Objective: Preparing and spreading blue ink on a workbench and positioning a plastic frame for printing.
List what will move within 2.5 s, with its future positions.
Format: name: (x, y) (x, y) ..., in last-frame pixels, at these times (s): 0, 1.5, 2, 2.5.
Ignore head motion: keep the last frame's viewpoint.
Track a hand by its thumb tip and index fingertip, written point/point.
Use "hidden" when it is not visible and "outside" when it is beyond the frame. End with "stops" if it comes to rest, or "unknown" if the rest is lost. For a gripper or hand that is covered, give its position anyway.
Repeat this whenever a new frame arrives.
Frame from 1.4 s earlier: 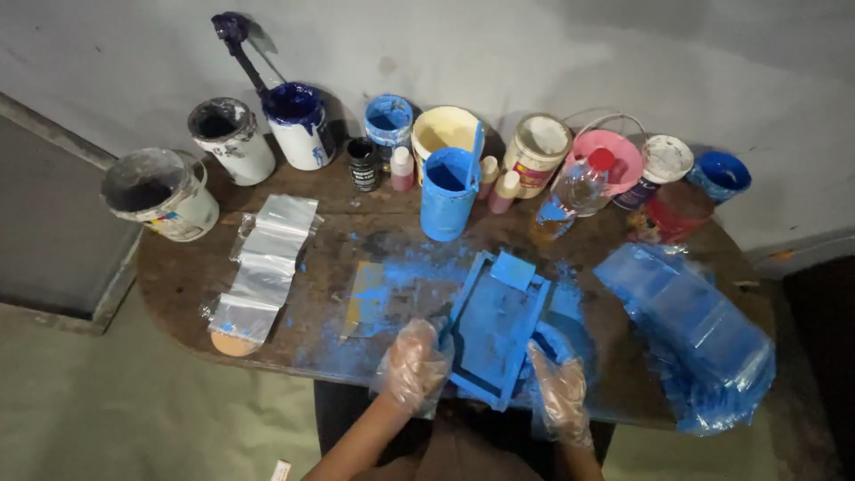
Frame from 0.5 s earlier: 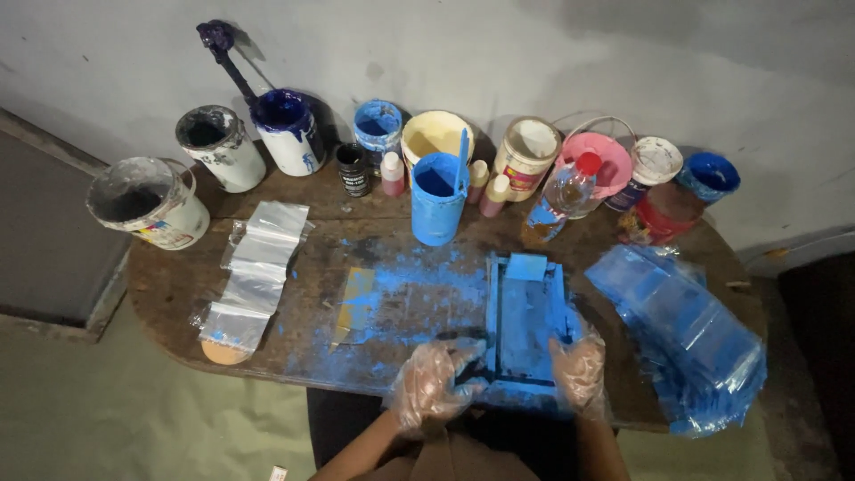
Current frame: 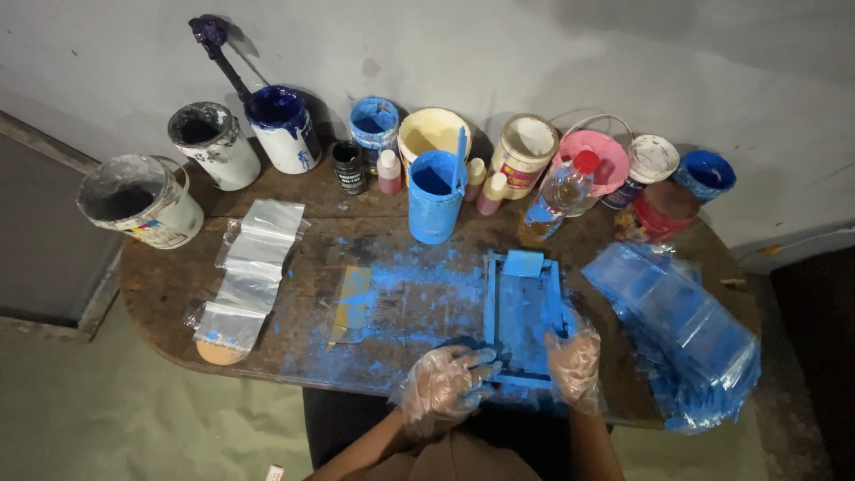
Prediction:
blue ink stirring stick: (460, 159) (452, 155) (438, 178) (485, 174)
left hand: (464, 352)/(494, 353) (474, 365)/(490, 355) (467, 354)/(484, 350) (456, 364)/(472, 363)
right hand: (550, 328)/(566, 313) (445, 136)/(441, 127) (428, 165)/(437, 171) (541, 167)/(537, 156)

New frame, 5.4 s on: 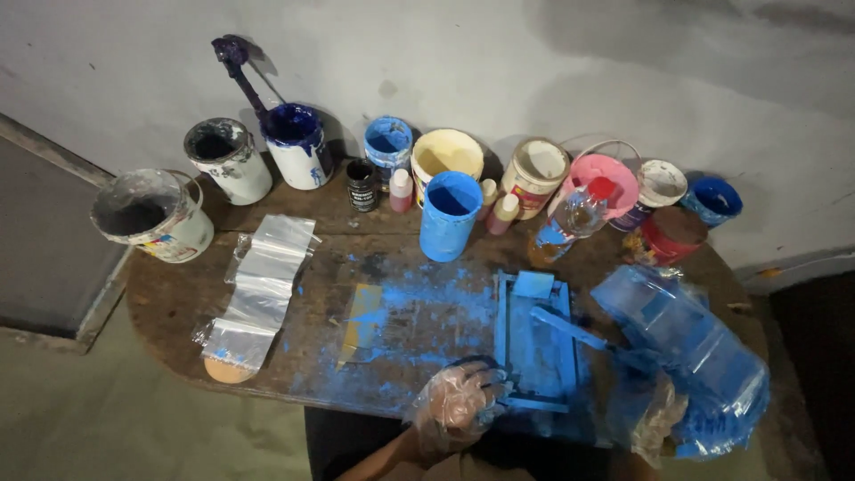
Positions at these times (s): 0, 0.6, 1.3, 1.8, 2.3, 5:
small blue squeegee: (533, 285) (533, 285) (533, 285) (533, 285) (533, 285) (553, 317)
blue ink stirring stick: (585, 337) (581, 337) (606, 324) (516, 213) (491, 191) (474, 188)
left hand: (464, 379)/(484, 364) (483, 406)/(497, 377) (463, 372)/(485, 363) (497, 411)/(509, 385) stops
right hand: (608, 351)/(656, 368) (608, 356)/(650, 364) (620, 368)/(645, 360) (595, 234)/(593, 240) (516, 192)/(508, 189) (581, 328)/(555, 318)

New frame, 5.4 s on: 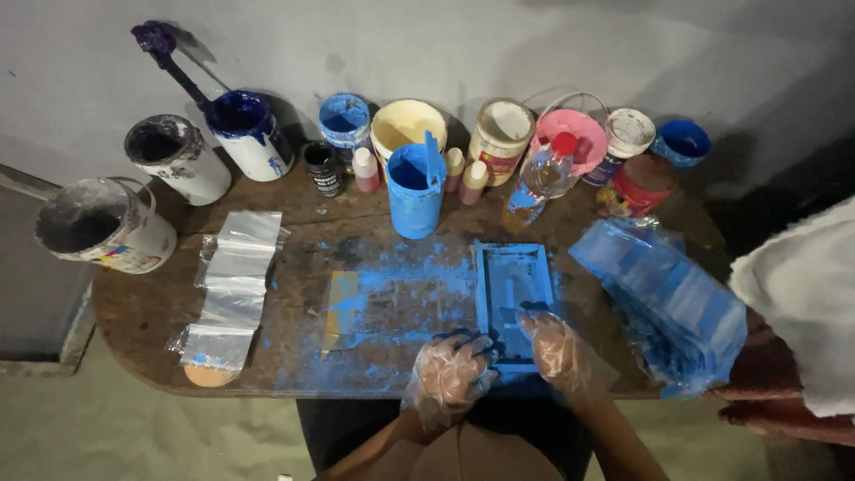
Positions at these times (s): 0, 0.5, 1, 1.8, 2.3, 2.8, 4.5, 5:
blue screen printing frame: (517, 307) (514, 309) (515, 313) (514, 312) (513, 311) (519, 308) (476, 309) (475, 311)
small blue squeegee: (533, 311) (522, 351) (528, 276) (517, 261) (475, 261) stops
left hand: (494, 371)/(490, 355) (491, 375)/(490, 354) (490, 380)/(488, 358) (488, 382)/(488, 359) (465, 383)/(475, 350) (329, 314)/(322, 286) (353, 328)/(355, 297) (417, 353)/(421, 324)
right hand: (525, 325)/(540, 329) (529, 340)/(565, 373) (539, 274)/(543, 262) (534, 258)/(534, 235) (517, 370)/(512, 344) (523, 382)/(514, 361) (484, 389)/(472, 361) (474, 390)/(472, 363)

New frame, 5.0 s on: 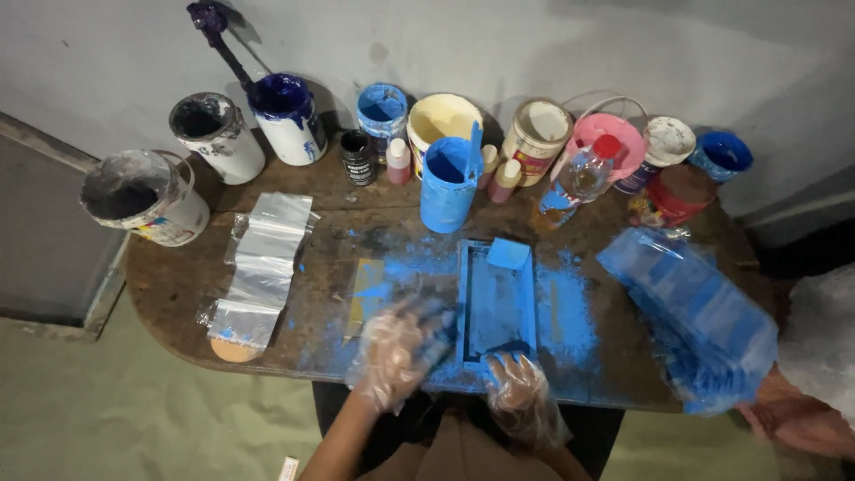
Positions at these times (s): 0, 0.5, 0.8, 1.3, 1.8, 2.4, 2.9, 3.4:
small blue squeegee: (506, 254) (506, 254) (506, 254) (501, 264) (503, 268) (504, 318) (502, 342) (506, 307)
left hand: (444, 339)/(449, 311) (463, 377)/(460, 322) (461, 383)/(461, 326) (461, 377)/(460, 333) stops
right hand: (491, 384)/(490, 358) (507, 350)/(500, 339) (516, 258)/(522, 234) (509, 267)/(528, 258) (521, 278)/(512, 268) (560, 384)/(525, 332) (496, 355)/(530, 386) (522, 310)/(526, 319)

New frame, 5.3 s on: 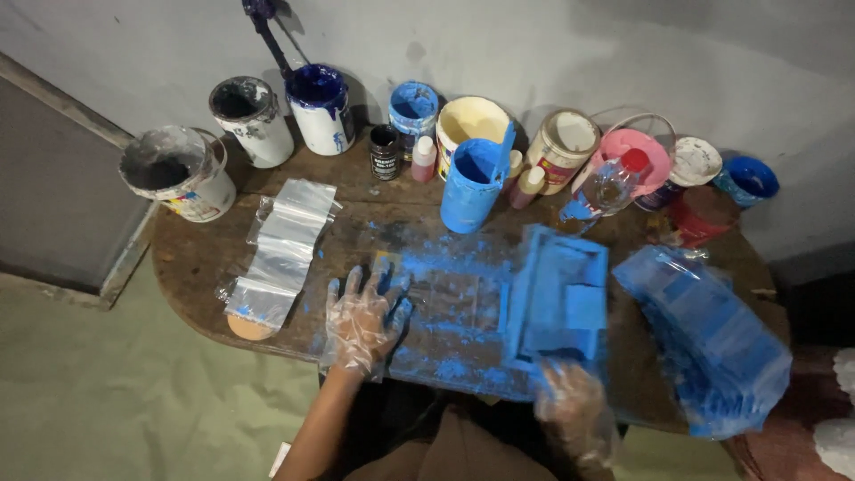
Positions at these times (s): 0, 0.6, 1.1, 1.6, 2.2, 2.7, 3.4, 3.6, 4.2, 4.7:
blue screen printing frame: (557, 301) (530, 302) (472, 298) stops
small blue squeegee: (584, 306) (584, 306) (584, 306) (584, 306) (584, 306) (492, 297) (488, 282) (480, 266) (479, 304) (483, 264)
left hand: (406, 310)/(404, 280) (394, 314)/(394, 286) (422, 332)/(421, 300) (431, 354)/(433, 326) (434, 359)/(433, 328) (431, 356)/(435, 322) (431, 353)/(436, 323) (435, 355)/(434, 323) stops
right hand: (542, 379)/(537, 359) (549, 404)/(527, 357) (493, 377)/(483, 343) (492, 405)/(481, 344) (494, 314)/(494, 300) (496, 291)/(512, 273) (498, 277)/(496, 257) (489, 265)/(485, 246) (494, 319)/(486, 305) (495, 270)/(477, 266)

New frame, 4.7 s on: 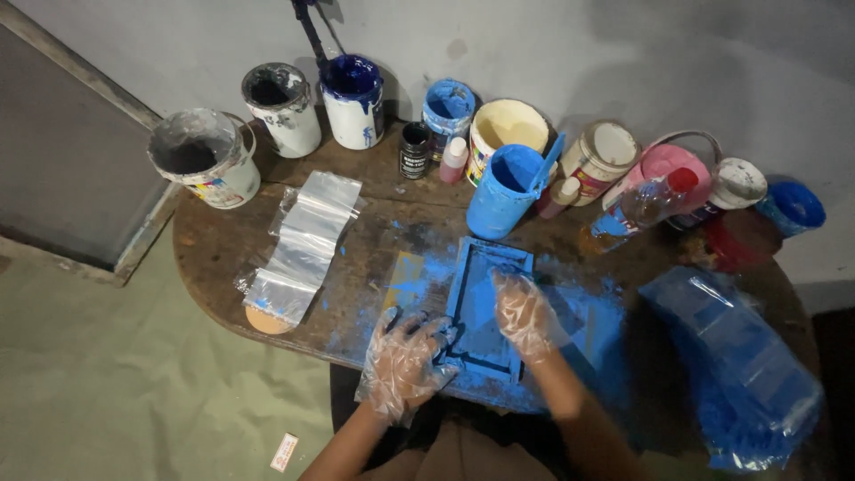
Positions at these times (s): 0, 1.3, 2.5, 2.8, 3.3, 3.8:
blue screen printing frame: (489, 309) (488, 310) (486, 297) (486, 295) (568, 299) (488, 301)
small blue squeegee: (506, 275) (509, 276) (506, 256) stops
left hand: (456, 368)/(453, 331) (455, 367)/(448, 329) (423, 305)/(422, 267) (421, 308)/(421, 270) (416, 314)/(415, 279) (398, 307)/(399, 292)
right hand: (515, 280)/(498, 275) (520, 273)/(516, 252) (479, 370)/(478, 349) (484, 378)/(481, 359) (560, 377)/(554, 360) (490, 395)/(483, 357)

